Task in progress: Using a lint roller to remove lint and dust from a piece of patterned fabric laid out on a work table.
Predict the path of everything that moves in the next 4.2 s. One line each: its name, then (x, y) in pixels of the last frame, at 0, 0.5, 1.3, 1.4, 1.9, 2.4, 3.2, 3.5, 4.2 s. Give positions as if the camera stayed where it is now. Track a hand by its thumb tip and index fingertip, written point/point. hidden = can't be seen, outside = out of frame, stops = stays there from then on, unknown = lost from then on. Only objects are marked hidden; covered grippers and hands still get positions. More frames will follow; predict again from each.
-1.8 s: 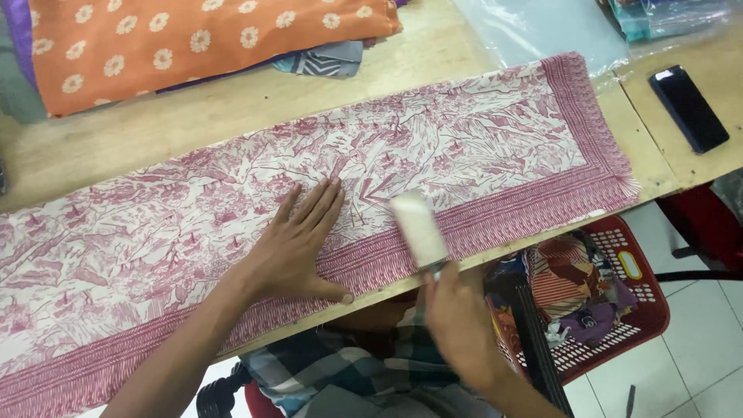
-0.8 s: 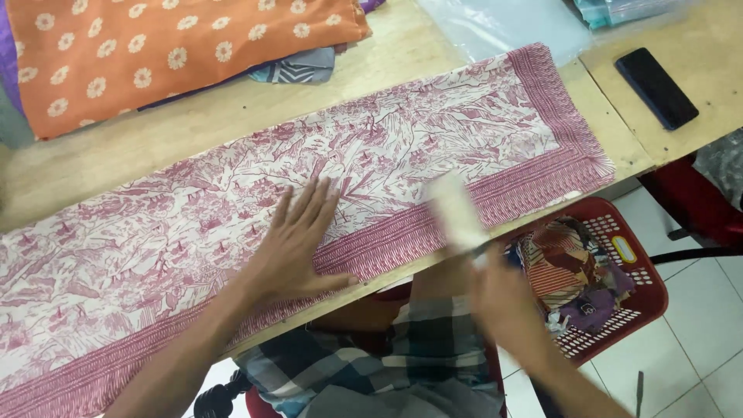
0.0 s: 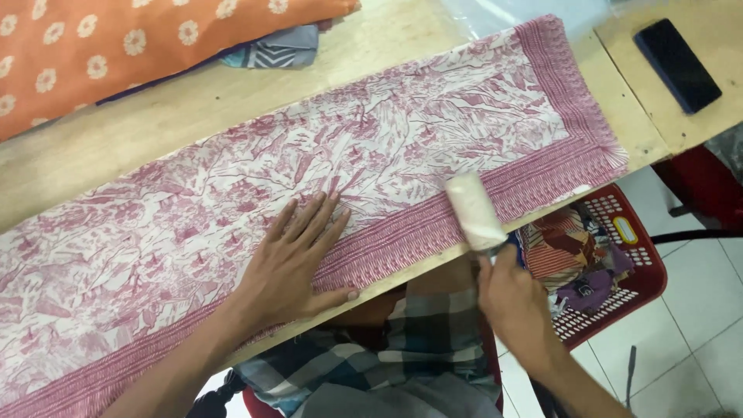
lint roller: (478, 221) (610, 185) (469, 173) (502, 150) (612, 101) (411, 155) (576, 35) (599, 28) (628, 32)
left hand: (360, 297)/(350, 208) (362, 299)/(352, 208) (375, 237)/(351, 174) (372, 239)/(350, 176) (365, 233)/(347, 172) (348, 216)/(316, 155) (343, 215)/(310, 149) (342, 216)/(311, 150) (358, 190)/(333, 130)
right hand: (484, 262)/(495, 268) (603, 224)/(615, 232) (471, 207)/(500, 212) (502, 188)/(530, 197) (605, 134)/(620, 154) (430, 189)/(453, 185) (574, 66)/(592, 85) (595, 62)/(610, 76) (602, 116)/(622, 109)

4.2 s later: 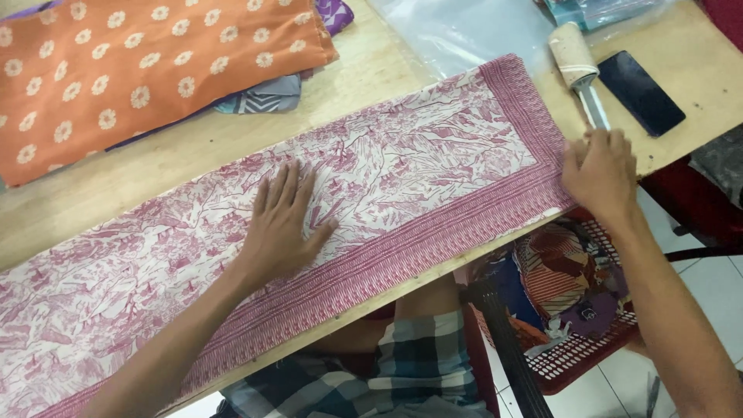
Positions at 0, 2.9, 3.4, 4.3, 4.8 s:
pink and white patterned fabric: (226, 260) (226, 260) (271, 259) (248, 247) (248, 245)
left hand: (337, 219)/(314, 166) (283, 149)/(279, 129) (20, 249)/(9, 249) outside (98, 304)/(72, 269)
right hand: (565, 144)/(585, 138) (488, 136)/(502, 113) (328, 142)/(328, 134) (248, 134)/(286, 136) (208, 236)/(197, 194)

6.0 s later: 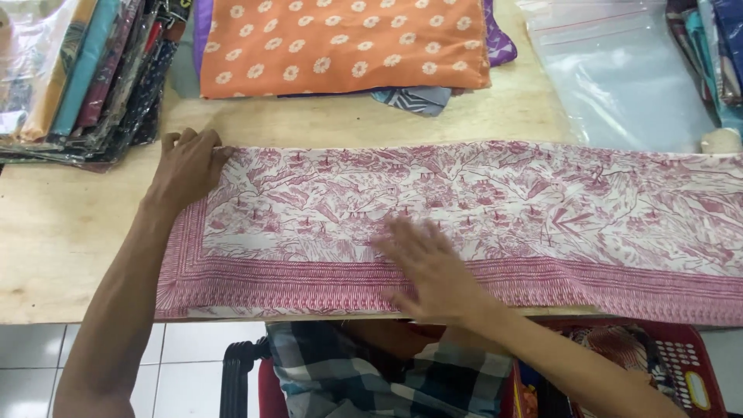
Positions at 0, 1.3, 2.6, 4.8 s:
lint roller: (722, 143) (722, 143) (722, 143) (617, 168)
left hand: (232, 153)/(216, 150) (160, 180)/(153, 183) (540, 141)/(533, 134) (418, 236)/(405, 189)
right hand: (380, 291)/(373, 236) (347, 341)/(322, 285) (457, 328)/(464, 278) (628, 130)/(652, 97)

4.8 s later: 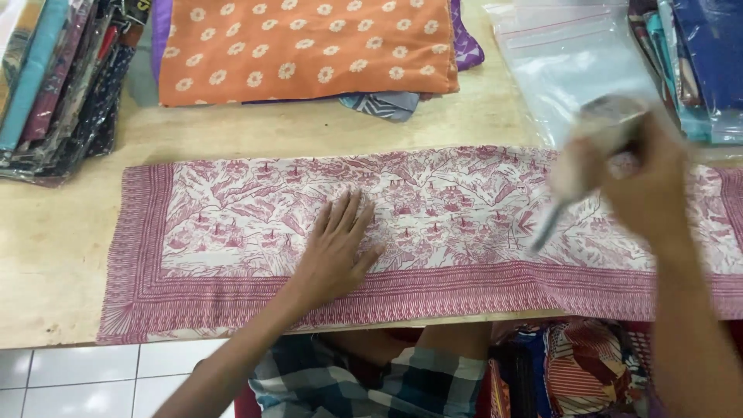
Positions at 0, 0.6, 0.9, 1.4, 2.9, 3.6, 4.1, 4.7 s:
lint roller: (571, 180) (403, 268) (415, 288) (353, 280) (317, 247) (391, 193) (277, 174) (113, 186)
left hand: (387, 248)/(373, 201) (415, 325)/(406, 329) (421, 344)/(405, 336) (364, 332)/(355, 347) (323, 306)/(314, 314) (392, 245)/(382, 252) (277, 232)/(267, 233) (135, 218)/(120, 240)
right hand: (583, 141)/(604, 109) (412, 227)/(412, 209) (483, 213)/(489, 189) (468, 237)/(468, 191) (464, 266)/(467, 207) (463, 193)/(469, 159) (461, 196)/(466, 160) (465, 191)/(470, 153)

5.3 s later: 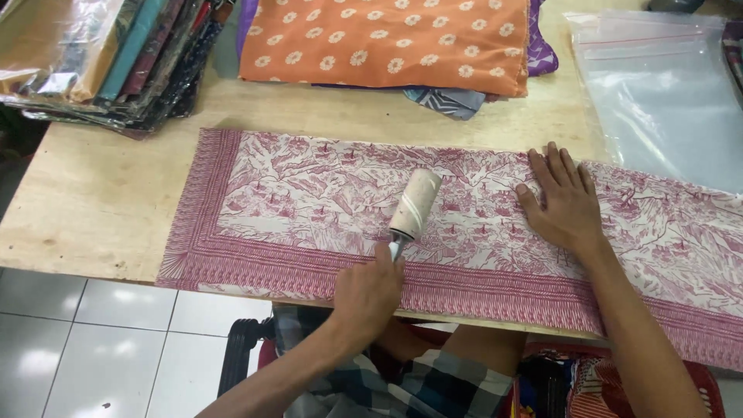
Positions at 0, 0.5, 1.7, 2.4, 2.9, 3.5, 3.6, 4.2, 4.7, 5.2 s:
lint roller: (411, 212) (336, 190) (383, 239) (383, 240) (202, 236) (288, 247) (399, 274) (415, 272) (304, 250) (183, 265)
left hand: (398, 268)/(380, 264) (322, 248)/(309, 243) (375, 290)/(370, 296) (375, 291)/(368, 277) (219, 278)/(207, 271) (304, 308)/(285, 302) (391, 333)/(374, 323) (411, 328)/(398, 320) (313, 304)/(297, 294) (201, 312)/(182, 317)

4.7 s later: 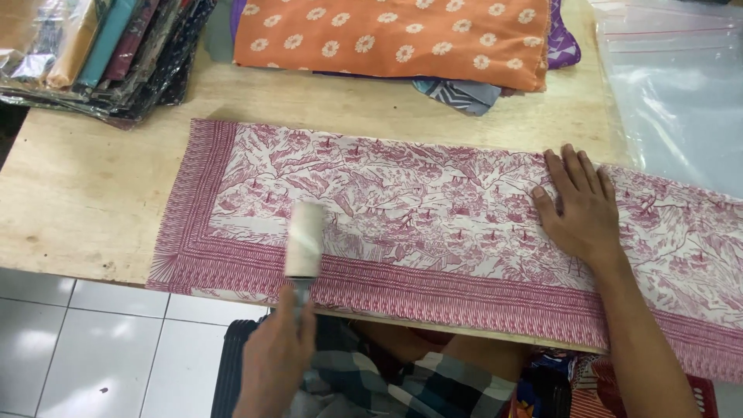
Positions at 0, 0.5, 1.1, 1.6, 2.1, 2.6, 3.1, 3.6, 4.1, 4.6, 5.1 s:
lint roller: (304, 251) (176, 264) (296, 262) (489, 302) (417, 279) (321, 266) (216, 266) (140, 280) (192, 262) (484, 250) (472, 206)
left hand: (313, 308)/(297, 296) (196, 314)/(176, 319) (302, 332)/(295, 311) (481, 362)/(471, 353) (416, 340)/(400, 332) (328, 321)/(316, 320) (233, 316)/(218, 323) (167, 321)/(149, 333) (223, 313)/(211, 319) (468, 303)/(458, 294) (461, 269)/(455, 260)

